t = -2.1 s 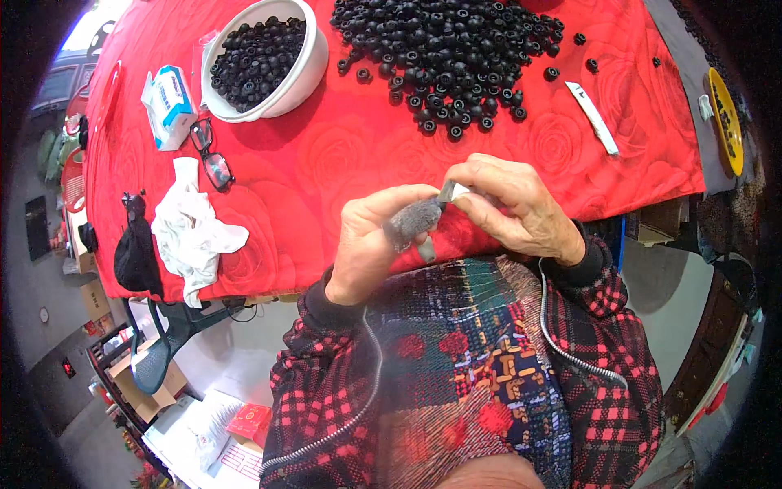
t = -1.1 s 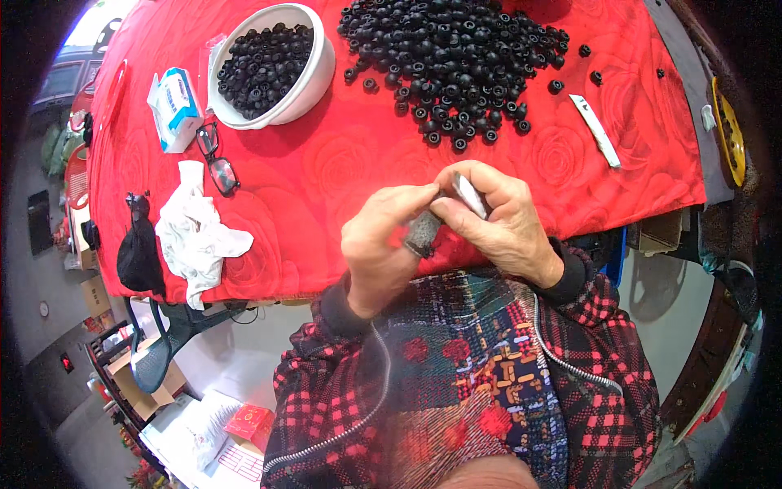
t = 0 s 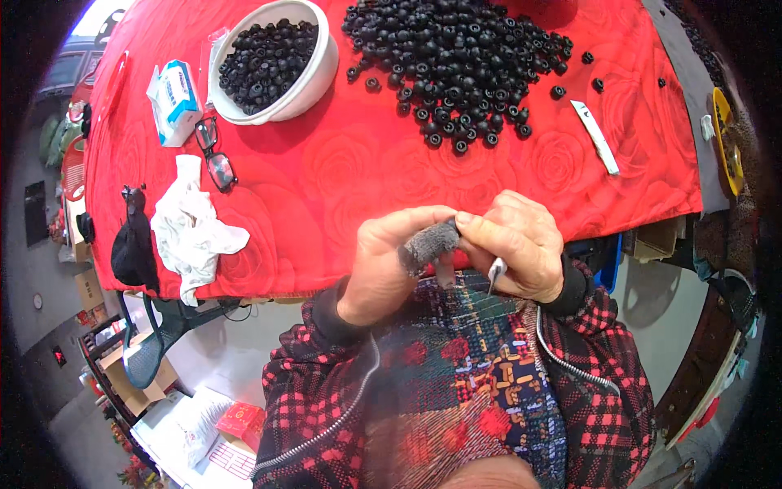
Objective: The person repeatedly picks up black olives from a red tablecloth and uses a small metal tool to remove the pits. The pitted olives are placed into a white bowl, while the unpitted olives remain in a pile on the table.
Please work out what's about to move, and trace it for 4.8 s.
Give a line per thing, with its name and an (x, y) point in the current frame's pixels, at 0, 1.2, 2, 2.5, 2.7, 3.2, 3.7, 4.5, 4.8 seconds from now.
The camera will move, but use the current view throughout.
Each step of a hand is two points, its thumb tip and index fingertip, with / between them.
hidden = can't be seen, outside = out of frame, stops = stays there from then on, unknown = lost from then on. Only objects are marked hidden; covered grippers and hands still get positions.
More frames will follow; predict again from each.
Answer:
small white-handled knife: (496, 270) (493, 204) (508, 278) (482, 213) (472, 209) (471, 210) (470, 212) (479, 196) (488, 235)
black olive-like bead: (435, 139) (441, 145) (459, 242) (448, 226) (450, 226) (452, 223) (454, 224) (446, 198) (446, 232)
left hand: (438, 236)/(453, 214) (435, 161)/(439, 144) (443, 244)/(465, 231) (442, 240)/(454, 218) (443, 241)/(454, 219) (441, 240)/(457, 215) (436, 237)/(454, 213) (436, 220)/(439, 190) (426, 231)/(439, 223)
right hand: (460, 248)/(459, 219) (474, 194)/(480, 177) (466, 256)/(466, 237) (484, 226)/(476, 201) (476, 222)/(470, 200) (472, 223)/(467, 201) (471, 223)/(467, 203) (448, 211)/(452, 190) (447, 242)/(446, 218)

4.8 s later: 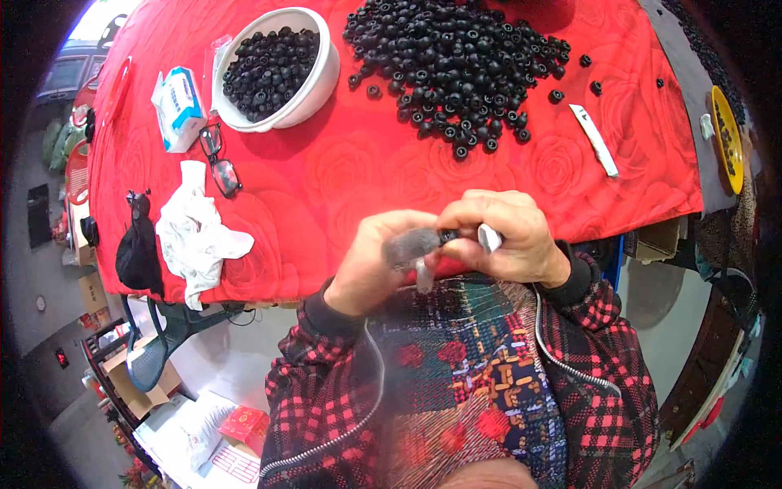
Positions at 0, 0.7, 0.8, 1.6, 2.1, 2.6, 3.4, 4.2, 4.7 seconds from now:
small white-handled knife: (489, 238) (484, 265) (492, 222) (463, 208) (465, 215) (469, 194) (460, 212) (472, 241) (500, 197)
black olive-like bead: (447, 236) (431, 218) (443, 221) (448, 228) (451, 232) (443, 214) (443, 220) (438, 213) hidden
left hand: (428, 235)/(440, 228) (426, 228)/(441, 210) (430, 230)/(444, 213) unknown
right hand: (448, 246)/(447, 223) (471, 255)/(462, 223) (483, 243)/(473, 208) (467, 217)/(460, 203) (470, 224)/(463, 210) (474, 202)/(467, 190) (467, 222)/(461, 209) (441, 225)/(445, 207) (481, 185)/(490, 179)

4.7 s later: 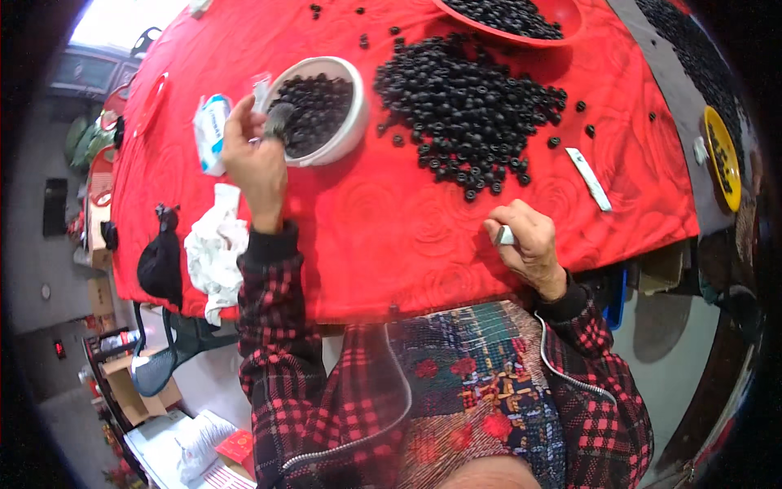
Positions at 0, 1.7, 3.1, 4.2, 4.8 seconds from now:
small white-handled knife: (505, 235) (491, 280) (493, 295) (473, 252) (473, 252)
left hand: (279, 123)/(269, 103) (444, 272)/(456, 270) (448, 276)/(460, 258) (449, 273)/(463, 257) (447, 270)/(462, 258)
right hand: (489, 224)/(497, 219) (458, 285)/(453, 255) (462, 281)/(462, 259) (476, 262)/(474, 248) (477, 262)/(473, 249)

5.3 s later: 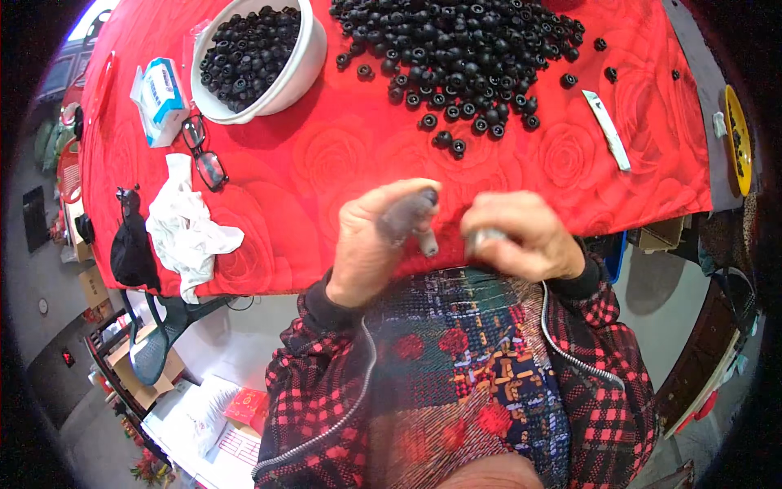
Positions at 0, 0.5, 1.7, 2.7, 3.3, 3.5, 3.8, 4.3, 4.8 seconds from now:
small white-handled knife: (484, 240) (486, 216) (490, 213) (467, 207) (468, 208) (461, 252) (464, 187) (460, 198) (460, 193)
black olive-like bead: (429, 197) (442, 219) (444, 221) (449, 221) (452, 223) (434, 198) (440, 203) stops
left hand: (413, 201)/(428, 184) (422, 225)/(430, 199) (439, 236)/(449, 210) (441, 234)/(453, 212) (437, 221)/(451, 207) (424, 204)/(438, 190) (422, 209)/(441, 193) stops
right hand: (482, 257)/(468, 239) (446, 238)/(444, 212) (483, 230)/(476, 196) (474, 216)/(466, 198) (476, 220)/(467, 207) (476, 247)/(470, 237) (473, 196)/(465, 181) (468, 209)/(459, 193) (467, 201)/(460, 186)

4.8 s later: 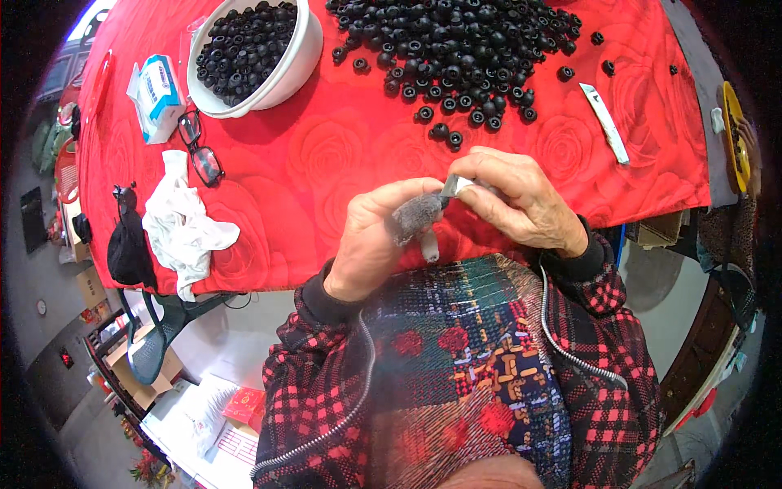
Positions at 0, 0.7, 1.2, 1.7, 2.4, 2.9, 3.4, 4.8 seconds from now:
small white-handled knife: (458, 186) (460, 185) (491, 184) (477, 203) (494, 236) (486, 269) (465, 190) (501, 190)
black olive-like bead: (440, 202) (441, 200) (430, 193) (436, 208) (452, 234) (444, 206) (438, 206) (432, 195)
left hand: (424, 204)/(441, 186) (424, 204)/(441, 189) (421, 206)/(429, 183) (421, 219)/(425, 195) (443, 238)/(458, 231) (428, 219)/(442, 195) (430, 217)/(440, 197) (420, 203)/(436, 190)
right hand: (465, 194)/(458, 179) (467, 196)/(457, 183) (471, 209)/(468, 183) (439, 224)/(443, 201) (460, 246)/(446, 223) (459, 238)/(454, 214) (472, 203)/(463, 177) (480, 221)/(475, 185)

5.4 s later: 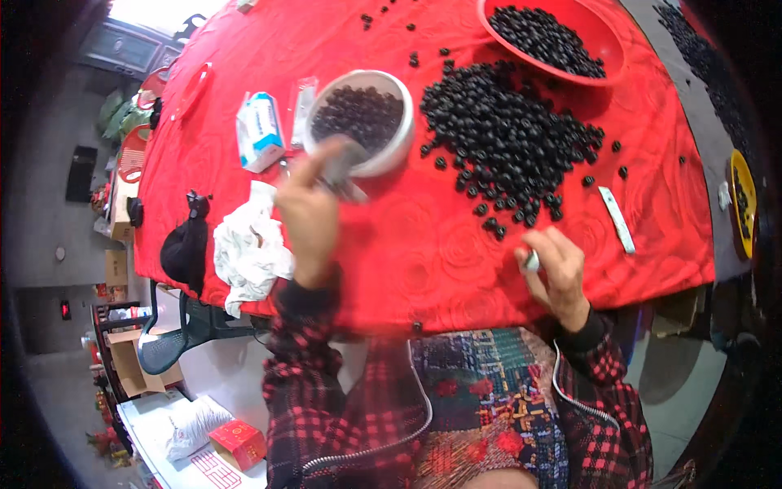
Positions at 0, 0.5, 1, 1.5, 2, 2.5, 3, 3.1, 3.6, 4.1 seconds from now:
small white-handled knife: (532, 260) (533, 256) (546, 258) (525, 303) (533, 292) (506, 277) (505, 280) (505, 280) (504, 283) (510, 269)
black olive-like bead: (490, 224) (490, 224) (492, 246) (494, 291) (491, 288) (493, 287) (493, 290) (493, 291) (493, 291) (484, 269)
left hand: (332, 162)/(345, 143) (474, 231)/(477, 218) (484, 254)/(492, 246) (484, 290)/(497, 293) (484, 300)/(495, 283) (484, 300)/(496, 283) (479, 298)/(495, 284) (479, 299)/(494, 284) (475, 290)/(490, 279) (476, 280)/(477, 258)
right hand: (518, 254)/(527, 243) (525, 255)/(530, 239) (523, 261)/(529, 243) (494, 301)/(494, 279) (511, 299)/(515, 275) (510, 286)/(507, 271) (510, 288)/(505, 275) (510, 289)/(505, 276) (506, 302)/(503, 292) (488, 281)/(492, 264)

